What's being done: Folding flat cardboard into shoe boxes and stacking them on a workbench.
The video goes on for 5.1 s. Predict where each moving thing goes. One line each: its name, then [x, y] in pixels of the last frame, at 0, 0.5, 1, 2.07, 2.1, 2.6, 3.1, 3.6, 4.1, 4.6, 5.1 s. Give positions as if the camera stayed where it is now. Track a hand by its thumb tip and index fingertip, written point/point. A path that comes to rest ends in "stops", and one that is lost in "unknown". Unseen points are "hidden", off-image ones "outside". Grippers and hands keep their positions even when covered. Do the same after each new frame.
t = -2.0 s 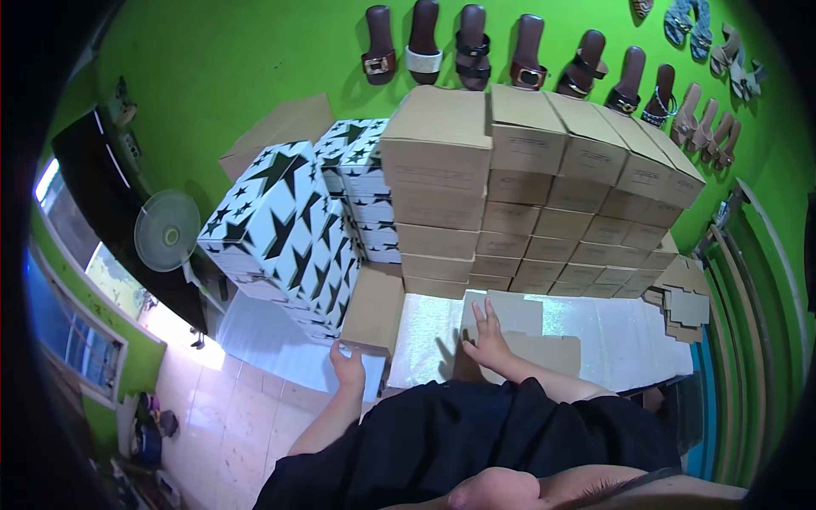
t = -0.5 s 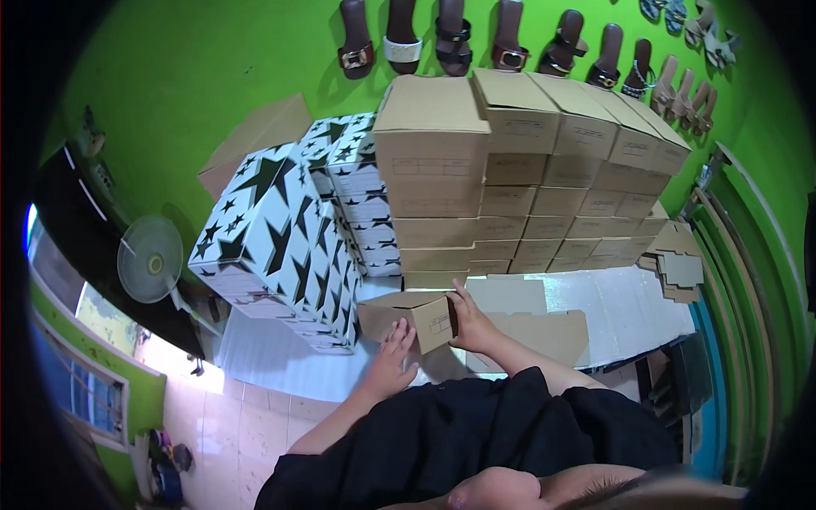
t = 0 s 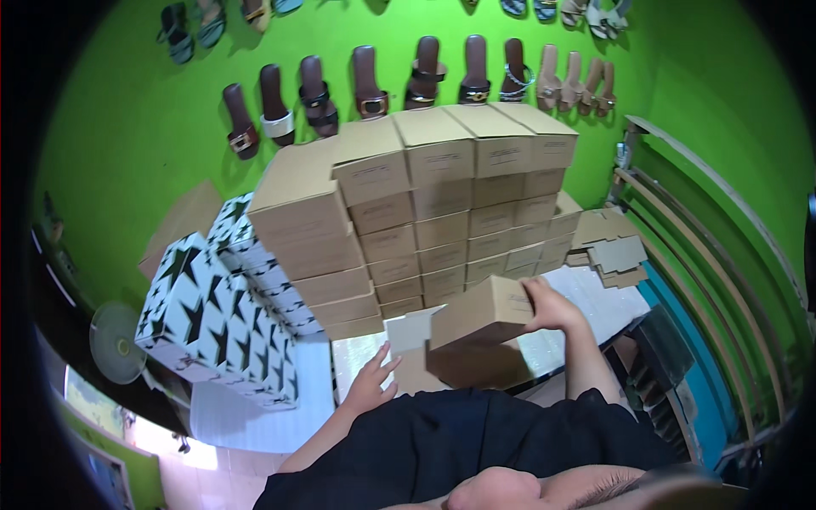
brown cardboard shoe box: [482, 314] [629, 218] [578, 186] [572, 194] stops
white shoe box with black stars: [181, 293] [181, 293] [181, 293] [172, 299] [172, 298] [168, 257] [243, 201] stops
white shoe box with black stars: [208, 321] [208, 321] [208, 321] [208, 321] [208, 321] [208, 321] [208, 321] [208, 321] [200, 322] [157, 283] [194, 209]
left hand: [396, 384]/[401, 358] [455, 357]/[461, 332] [450, 368]/[446, 343] [200, 338]/[136, 344] [197, 334]/[134, 337] [195, 298]/[148, 293] [252, 221]/[233, 208] [291, 279]/[254, 254] [213, 356]/[161, 358] [189, 332]/[145, 336] [212, 232]/[177, 229]
right hand: [525, 329]/[522, 282] [637, 251]/[651, 217] [561, 220]/[568, 188] [448, 348]/[445, 314] [444, 348]/[442, 315] [451, 349]/[451, 316] [485, 337]/[486, 305] [477, 327]/[477, 295] [427, 335]/[420, 302] [435, 337]/[429, 304] [463, 341]/[464, 307]

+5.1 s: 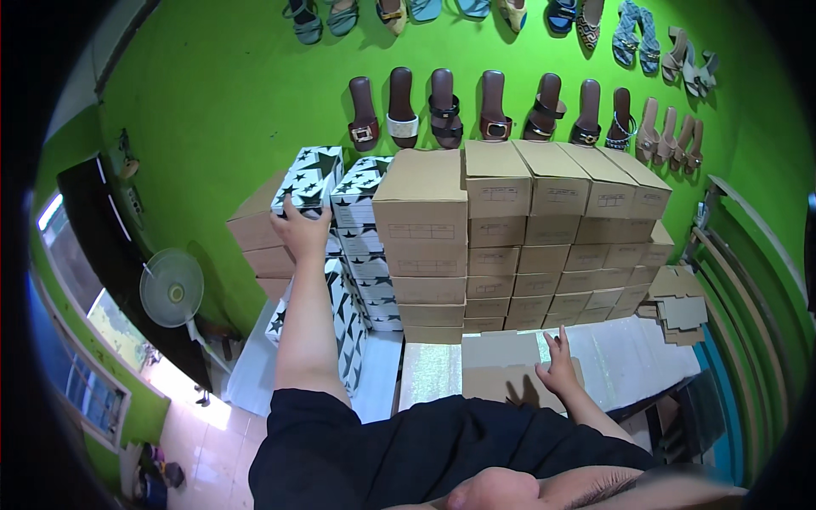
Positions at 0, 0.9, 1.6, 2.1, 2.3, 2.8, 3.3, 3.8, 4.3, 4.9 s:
white shoe box with black stars: [309, 182] [318, 197] stops
white shoe box with black stars: [319, 302] [319, 302] [307, 304] [362, 360] [369, 372] [378, 381] stops
white shoe box with black stars: [342, 334] [342, 334] [342, 334] [342, 334] [342, 334] [342, 334] [328, 309] [372, 345] stops
left hand: [324, 208]/[287, 196] [370, 272]/[333, 245] [319, 342]/[269, 325] [370, 409]/[322, 391] [379, 408]/[335, 396] [381, 388]/[330, 384] [327, 354]/[286, 339] [382, 392]/[336, 377] [385, 380]/[331, 371] [317, 378]/[327, 375]
right hand: [538, 366]/[547, 334] [536, 376]/[543, 344] [497, 369]/[494, 338] [505, 374]/[500, 343] [511, 375]/[506, 346] [518, 379]/[514, 349] [508, 383]/[504, 352] [505, 383]/[499, 354] [507, 385]/[500, 357] [508, 393]/[504, 364]

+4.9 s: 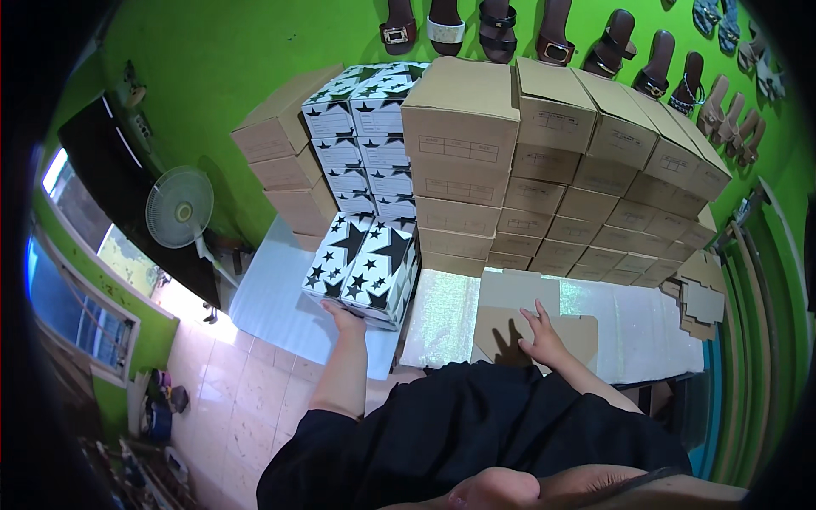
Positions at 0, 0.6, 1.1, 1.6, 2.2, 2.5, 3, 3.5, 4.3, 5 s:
brown cardboard shoe box: [525, 317] [525, 317] [525, 317] [542, 322] [562, 330] [569, 328] [557, 333] [533, 347] [518, 355] [523, 357]
left hand: [321, 300]/[333, 296] [330, 308]/[344, 300] [421, 355]/[393, 333] [479, 379]/[463, 338] [482, 365]/[468, 337] [476, 349]/[474, 334] [470, 341]/[462, 347] [444, 332]/[436, 336] [435, 333]/[429, 327] [448, 340]/[443, 318]
right hand: [522, 343]/[523, 310] [498, 346]/[503, 314] [516, 366]/[524, 338] [572, 362]/[594, 342] [579, 357]/[587, 334] [569, 360]/[589, 326] [579, 323]/[580, 322] [573, 335]/[573, 316] [566, 362]/[570, 341] [549, 375]/[559, 340]

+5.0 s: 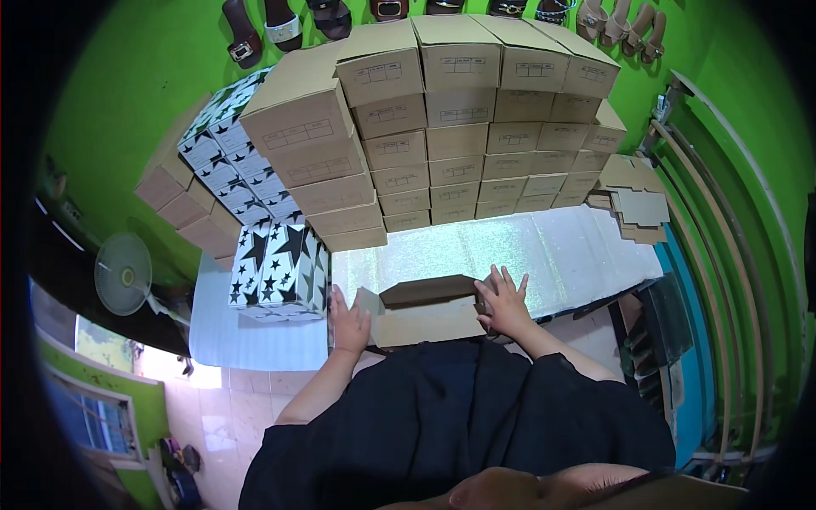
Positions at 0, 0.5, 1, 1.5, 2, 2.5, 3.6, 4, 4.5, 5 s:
brown cardboard shoe box: [425, 310] [430, 309] [430, 309] [427, 308] [430, 307] [430, 305] [429, 311] [430, 310] [430, 313] [439, 270]
left hand: [367, 312]/[358, 293] [400, 333]/[401, 311] [401, 328]/[398, 309] [404, 335]/[393, 302] unknown
right hand: [481, 320]/[477, 283] [482, 317]/[477, 282] [478, 314]/[475, 284] [469, 329]/[470, 287] [462, 339]/[459, 303] [460, 338]/[460, 301] unknown

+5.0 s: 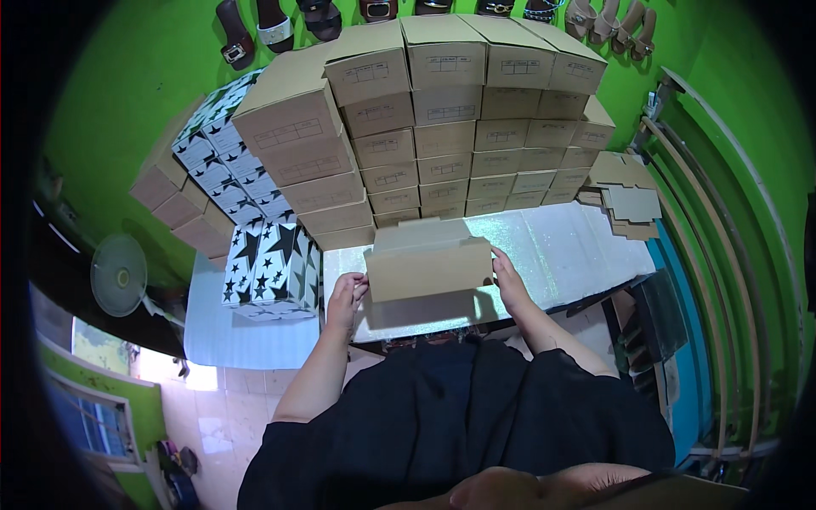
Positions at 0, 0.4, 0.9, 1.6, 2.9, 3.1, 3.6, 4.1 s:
brown cardboard shoe box: [428, 266] [431, 284] [431, 286] [430, 284] stops
left hand: [348, 278]/[363, 278] [379, 315]/[379, 315] [398, 327]/[386, 297] [430, 321]/[408, 322] [393, 319]/[388, 288] stops
right hand: [496, 258]/[489, 250] [491, 293]/[485, 299] [471, 309]/[482, 278] [452, 321]/[456, 315] [480, 315]/[480, 287] [477, 309]/[480, 282] [480, 241]/[481, 245] [490, 236]/[472, 233]

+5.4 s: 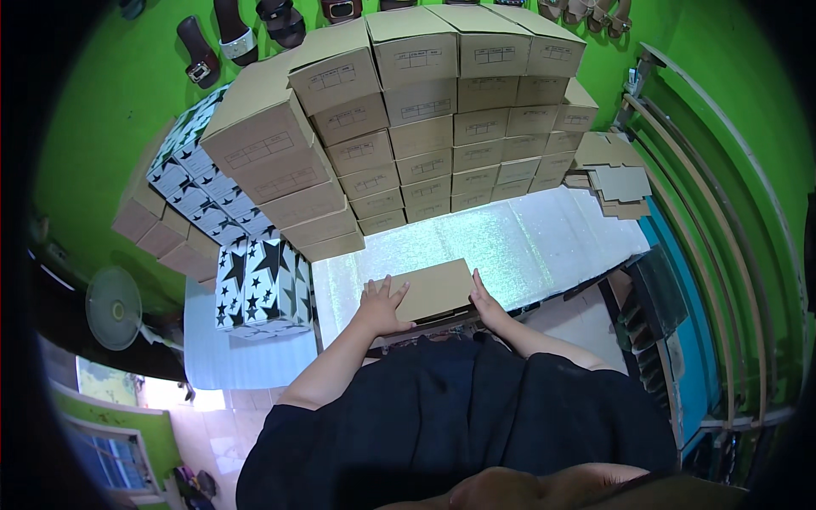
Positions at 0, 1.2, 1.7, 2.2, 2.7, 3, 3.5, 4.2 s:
brown cardboard shoe box: [428, 293] [414, 295] [381, 294] [349, 296] [382, 286] [531, 253] [643, 114] [573, 72]
left hand: [413, 328]/[407, 283] [398, 329]/[387, 289] [345, 300]/[344, 285] [351, 325]/[327, 272] [367, 323]/[352, 269] [381, 280]/[367, 236] [442, 255]/[430, 212] [419, 270]/[396, 239]
right hand: [471, 291]/[478, 269] [474, 297]/[445, 271] [420, 313]/[392, 259] [365, 320]/[358, 262] [416, 307]/[405, 257] [554, 256]/[569, 208] [639, 161]/[657, 128] [570, 109]/[581, 71]

